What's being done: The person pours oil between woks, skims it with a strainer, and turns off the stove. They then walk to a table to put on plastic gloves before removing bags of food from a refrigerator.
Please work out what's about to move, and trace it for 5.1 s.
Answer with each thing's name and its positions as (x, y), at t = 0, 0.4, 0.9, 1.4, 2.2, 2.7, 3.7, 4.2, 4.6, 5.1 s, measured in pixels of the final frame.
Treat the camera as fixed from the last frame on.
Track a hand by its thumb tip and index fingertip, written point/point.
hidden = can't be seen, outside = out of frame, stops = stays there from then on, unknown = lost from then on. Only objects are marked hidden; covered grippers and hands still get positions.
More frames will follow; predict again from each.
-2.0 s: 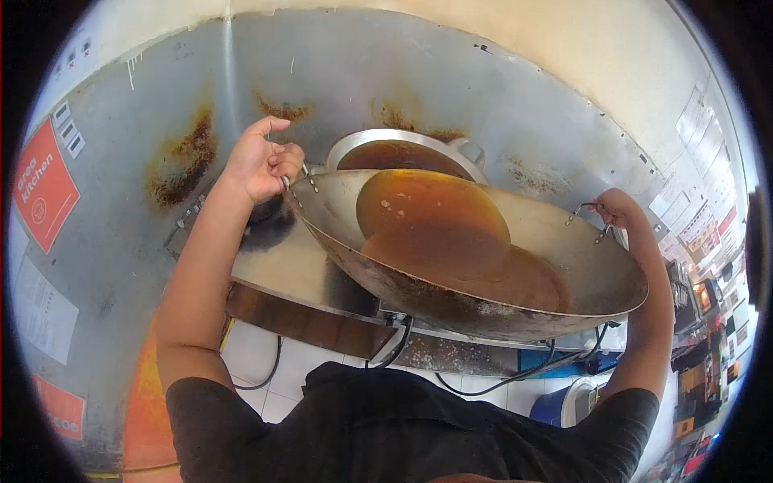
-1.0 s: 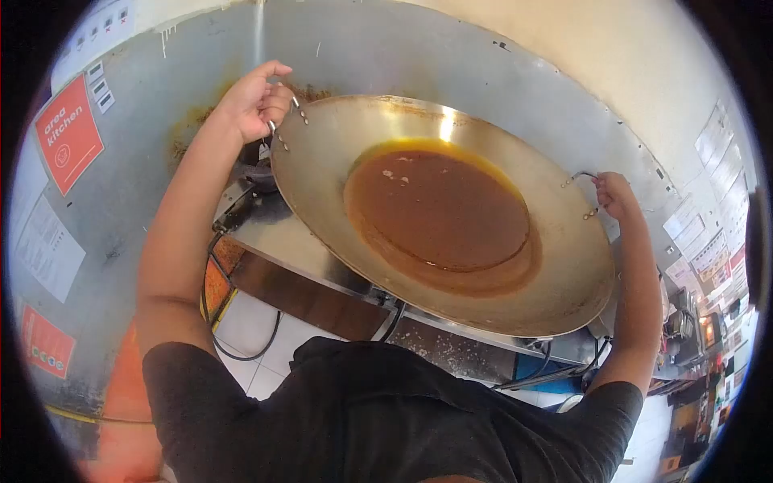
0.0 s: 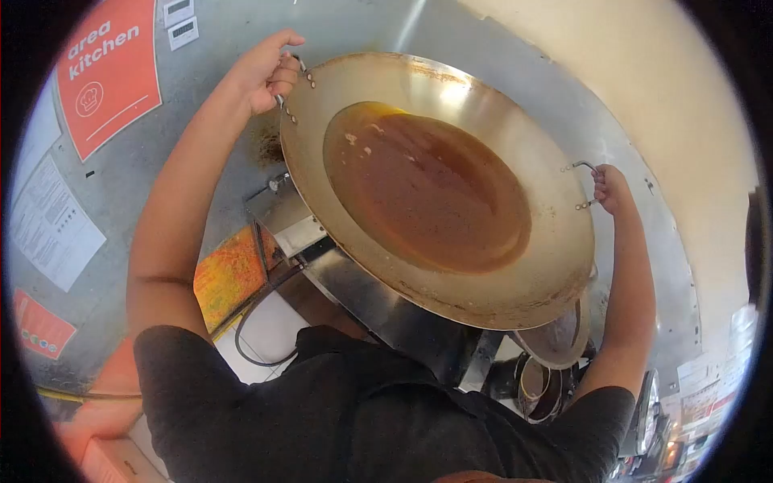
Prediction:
steel wok with wire handles: (435, 193) (394, 172) (386, 174) (379, 162) (411, 167) stops
left hand: (302, 35)/(282, 53) (271, 70)/(260, 83) (285, 95)/(278, 105) (283, 94)/(278, 102) (413, 303)/(415, 293) (452, 395)/(442, 392) (377, 387)/(368, 383) (334, 386)/(323, 381) (338, 388)/(327, 383) (330, 389)/(321, 384)
right hand: (599, 166)/(597, 172) (525, 123)/(524, 127) (491, 132)/(491, 136) (497, 142)/(500, 143) (490, 412)/(485, 409) (560, 428)/(568, 425) (540, 434)/(542, 432) (531, 440)/(539, 431) (530, 444)/(537, 438) (517, 445)/(516, 446)

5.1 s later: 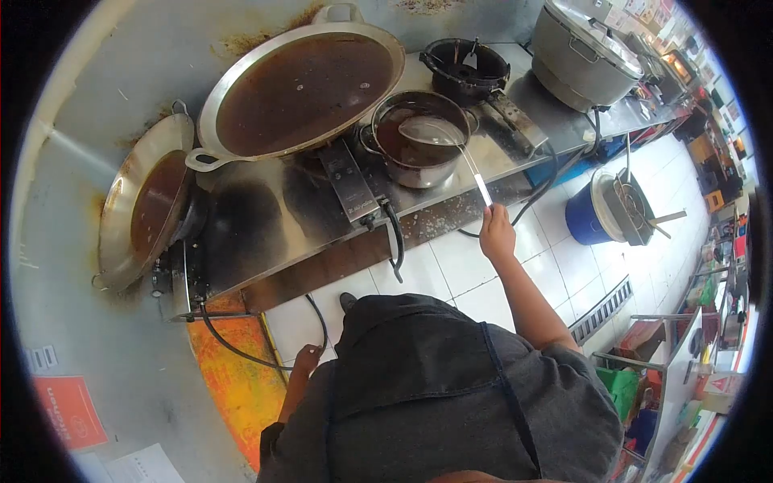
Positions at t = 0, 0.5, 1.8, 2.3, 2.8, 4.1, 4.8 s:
long-handled mesh strainer: (431, 132) (457, 80) (301, 80) (235, 113) (226, 75) (442, 77) (416, 122)
left hand: (321, 346)/(317, 350) (319, 348)/(314, 351) (293, 346)/(291, 345) (288, 327)/(287, 328) (288, 324)/(289, 326) (337, 260)/(342, 261) (381, 207)/(340, 203)
right hand: (487, 209)/(491, 209) (502, 186)/(493, 195) (329, 97)/(334, 100) (277, 97)/(279, 107) (287, 59)/(292, 69) (487, 183)/(493, 164) (484, 201)/(480, 175)

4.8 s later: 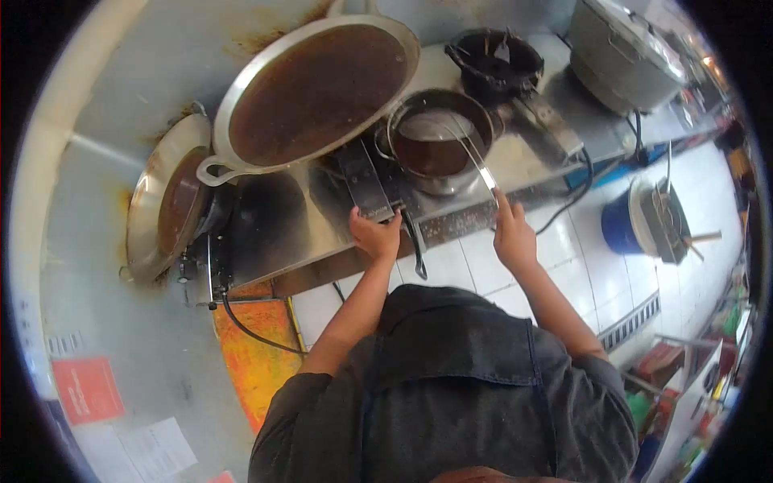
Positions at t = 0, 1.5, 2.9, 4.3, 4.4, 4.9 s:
long-handled mesh strainer: (435, 126) outside (271, 111) (350, 71) (356, 72) (460, 62)
left hand: (397, 213)/(355, 208) (333, 346)/(319, 344) (318, 338)/(318, 334) (328, 309)/(331, 305) (334, 294)/(338, 292) (375, 258)/(377, 256)
right hand: (501, 218)/(499, 190) (515, 103)/(509, 78) (297, 112)/(296, 118) (427, 141)/(428, 128) (435, 147)/(434, 136) (530, 191)/(534, 169)

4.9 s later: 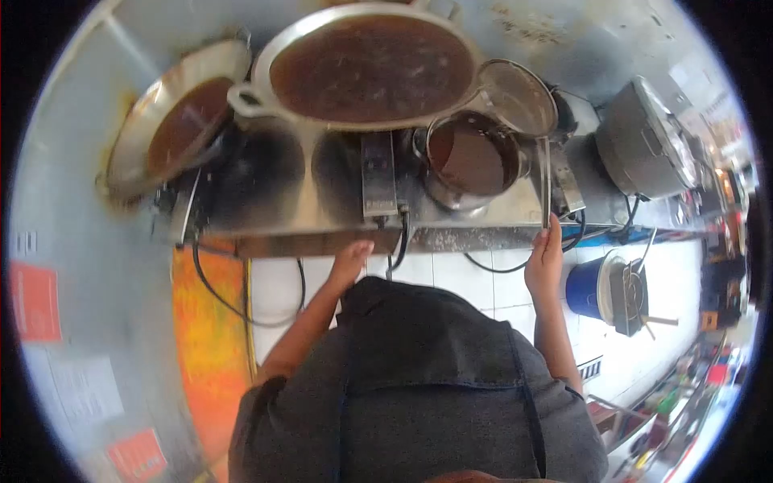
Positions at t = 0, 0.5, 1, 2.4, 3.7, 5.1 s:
long-handled mesh strainer: (517, 99) (472, 147) (466, 147) (466, 147) (466, 147) hidden
left hand: (370, 247)/(370, 246) (386, 223)/(373, 229) (369, 220)/(376, 229) (379, 219)/(373, 233) (374, 222)/(380, 225) outside/(544, 477)
right hand: (543, 232)/(551, 215) (509, 240)/(524, 216) (550, 291)/(566, 283) (510, 350)/(511, 350) (509, 349)/(510, 349) (518, 443)/(506, 424)

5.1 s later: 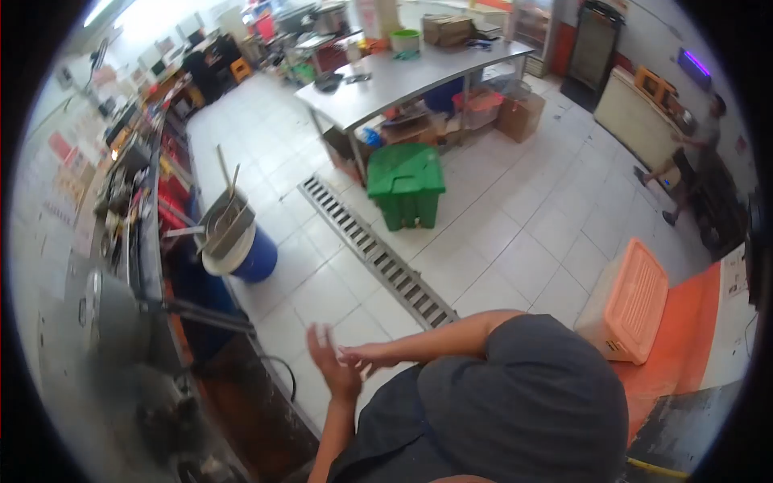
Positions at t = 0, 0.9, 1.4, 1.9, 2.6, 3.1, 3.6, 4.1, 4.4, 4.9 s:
clear plastic glove: hidden hidden (482, 47) (482, 47) (482, 50) (486, 17) (501, 35) stops
left hand: (348, 348)/(325, 327) (532, 145)/(532, 124) (492, 121)/(487, 124) (490, 85)/(488, 85) (478, 53)/(475, 52) (483, 17)/(482, 19) (501, 35)/(502, 38) (508, 35)/(505, 36) (500, 33)/(497, 33) (495, 32)/(492, 31)
right hand: (341, 348)/(342, 361) (511, 128)/(490, 140) (575, 136)/(571, 144) (566, 147)/(566, 151) (555, 136)/(557, 140) (542, 85)/(543, 90) (511, 39)/(509, 42) (512, 39)/(506, 46) (510, 43)/(508, 45) (513, 36)/(510, 36)

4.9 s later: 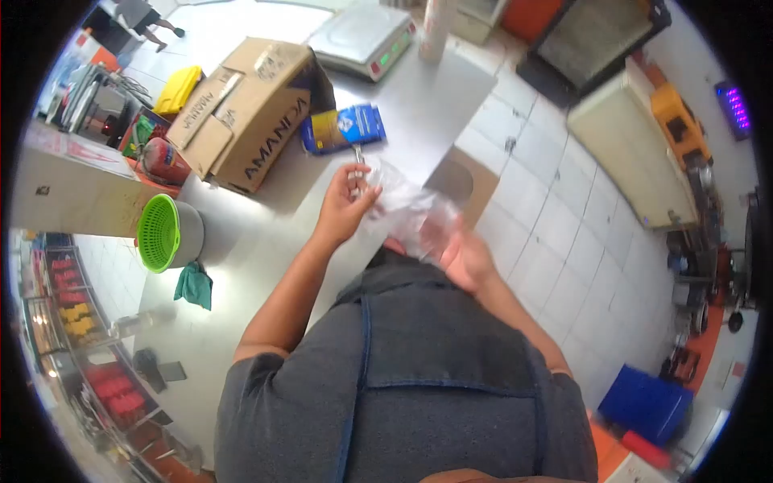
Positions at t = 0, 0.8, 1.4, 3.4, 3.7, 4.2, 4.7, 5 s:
clear plastic glove: (411, 211) (464, 267) (487, 293) (549, 232) (544, 229) (516, 245) (492, 260) (506, 252)
left hand: (378, 191)/(368, 173) (459, 253)/(454, 259) (460, 286)/(450, 284) (534, 285)/(529, 282) (549, 283)/(545, 274) (493, 260)/(489, 252) (515, 285)/(504, 281) (445, 231)/(432, 234)
right hand: (450, 219)/(434, 213) (456, 268)/(457, 260) (489, 259)/(496, 263) (556, 191)/(519, 184) (506, 214)/(505, 185) (487, 253)/(484, 240) (460, 262)/(451, 258) (483, 242)/(472, 224)

